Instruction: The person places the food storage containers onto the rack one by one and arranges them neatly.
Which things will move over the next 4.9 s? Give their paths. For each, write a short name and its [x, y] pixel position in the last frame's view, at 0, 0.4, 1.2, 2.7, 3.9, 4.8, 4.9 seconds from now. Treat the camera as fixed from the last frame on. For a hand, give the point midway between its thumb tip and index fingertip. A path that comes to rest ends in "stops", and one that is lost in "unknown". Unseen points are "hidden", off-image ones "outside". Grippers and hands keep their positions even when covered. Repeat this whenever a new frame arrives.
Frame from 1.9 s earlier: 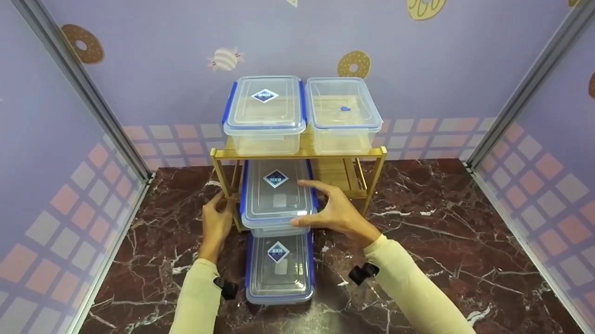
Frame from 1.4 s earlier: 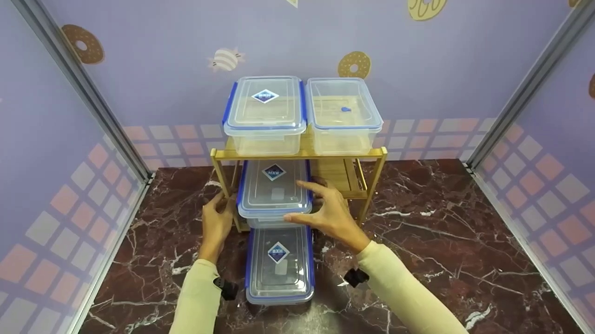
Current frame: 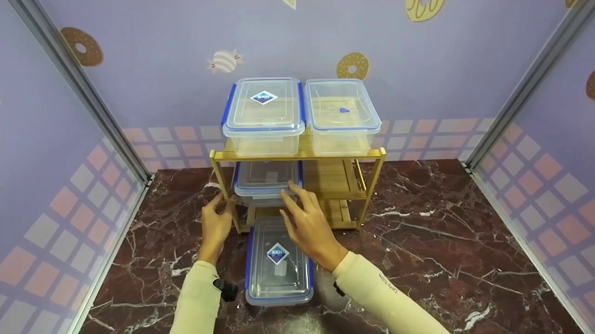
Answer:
clear lidded container with blue clips: [278, 263] [278, 263] [278, 263] [280, 262] [293, 265] [314, 270] [317, 270]
right hand: [279, 197] [280, 198] [298, 208] [294, 249] [310, 252] [332, 256] [336, 256]

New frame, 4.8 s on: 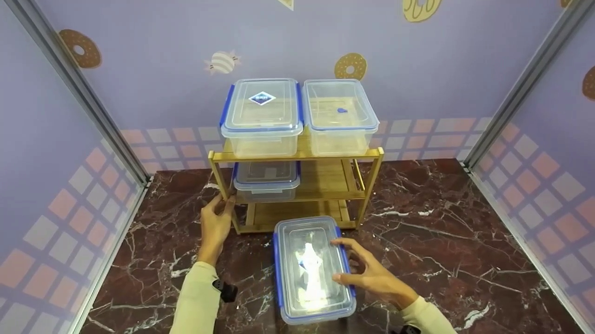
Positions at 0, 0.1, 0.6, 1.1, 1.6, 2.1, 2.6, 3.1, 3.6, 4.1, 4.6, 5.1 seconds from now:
clear lidded container with blue clips: [313, 270] [316, 269] [329, 265] [338, 250] [343, 234] [342, 220] [341, 211] [341, 206] [339, 201] [339, 198] [339, 190] [338, 184]
right hand: [331, 256] [335, 256] [349, 251] [360, 239] [366, 224] [364, 214] [360, 206] [359, 200] [355, 207] [355, 210] [356, 202] [357, 199]

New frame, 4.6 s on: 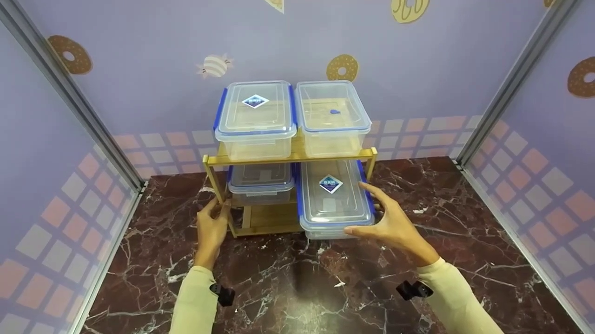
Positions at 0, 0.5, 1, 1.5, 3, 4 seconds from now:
clear lidded container with blue clips: [334, 191] [332, 185] [331, 181] [331, 178] [330, 174] [330, 173]
right hand: [351, 202] [351, 199] [349, 197] [345, 197] [342, 190] [340, 189]

